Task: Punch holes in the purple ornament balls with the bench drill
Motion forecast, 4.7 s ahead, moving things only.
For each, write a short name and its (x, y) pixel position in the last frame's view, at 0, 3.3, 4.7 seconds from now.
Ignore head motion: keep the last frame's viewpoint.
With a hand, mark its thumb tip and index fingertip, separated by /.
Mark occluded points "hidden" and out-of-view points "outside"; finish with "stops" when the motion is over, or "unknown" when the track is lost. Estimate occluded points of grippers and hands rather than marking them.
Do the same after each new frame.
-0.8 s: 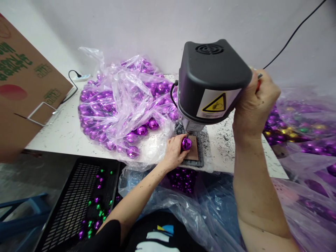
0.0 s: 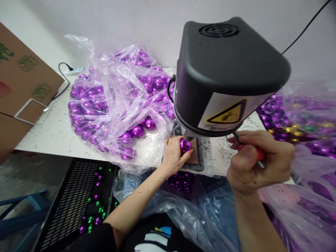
purple ornament ball: (128, 154) (139, 141) (184, 145)
drill feed lever with red grip: (252, 152) (281, 86) (288, 83)
left hand: (190, 149)/(185, 141) (149, 150)/(139, 135) (189, 151)/(185, 139)
right hand: (236, 145)/(238, 141) (284, 60)/(265, 91) (292, 60)/(264, 94)

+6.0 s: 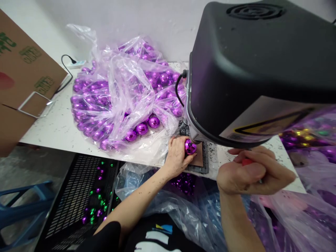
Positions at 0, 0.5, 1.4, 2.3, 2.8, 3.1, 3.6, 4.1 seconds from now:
purple ornament ball: (154, 122) (154, 122) (154, 123) (179, 141) (189, 147) stops
drill feed lever with red grip: (250, 165) hidden hidden outside outside outside (297, 156) (267, 169)
left hand: (194, 152)/(191, 141) (194, 155)/(190, 141) (158, 129)/(156, 116) (182, 147)/(179, 135) (194, 153)/(190, 138) (197, 151)/(192, 140) stops

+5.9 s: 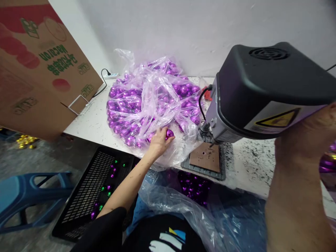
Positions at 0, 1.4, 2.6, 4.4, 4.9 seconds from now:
purple ornament ball: (169, 134) (206, 151) (208, 150) (194, 192) hidden
left hand: (173, 136)/(168, 128) (208, 155)/(209, 145) (211, 155)/(209, 146) (195, 197)/(199, 183) (133, 79)/(136, 82)
right hand: (327, 77)/(309, 110) outside/(300, 102) (265, 158)/(271, 151) unknown

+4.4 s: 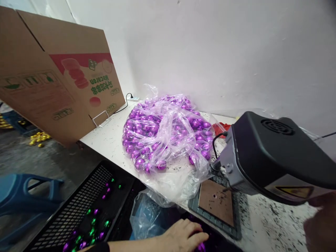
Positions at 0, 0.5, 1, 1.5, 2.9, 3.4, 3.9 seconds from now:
plastic bag of purple balls: (165, 134) (168, 135) (167, 137) (167, 138) (164, 139) (163, 141) (159, 138)
left hand: outside/(207, 234) (160, 111)/(161, 113) unknown

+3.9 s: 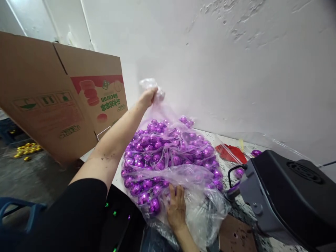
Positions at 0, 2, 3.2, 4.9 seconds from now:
plastic bag of purple balls: (169, 161) (173, 169) (169, 157) (171, 159)
left hand: (158, 83)/(160, 86) (144, 199)/(130, 181) unknown
right hand: (167, 196)/(169, 185) (184, 195)/(178, 183) (200, 163)/(206, 160) (197, 140)/(205, 134)

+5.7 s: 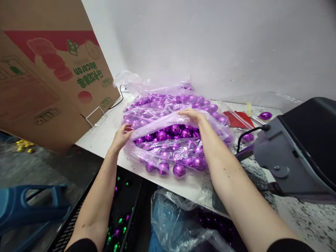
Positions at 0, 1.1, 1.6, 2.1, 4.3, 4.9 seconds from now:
purple ornament ball: hidden (182, 173) (193, 171) (200, 174) (245, 189) (245, 190)
plastic bag of purple balls: (173, 133) (178, 138) (185, 137) stops
left hand: (134, 128)/(132, 124) (170, 189)/(174, 183) (202, 183)/(200, 168) (211, 184)/(202, 165) (257, 202)/(249, 182) (256, 201)/(251, 184)
right hand: (178, 108)/(179, 109) (203, 186)/(203, 186) (239, 230)/(225, 216) (232, 232)/(219, 221) outside outside

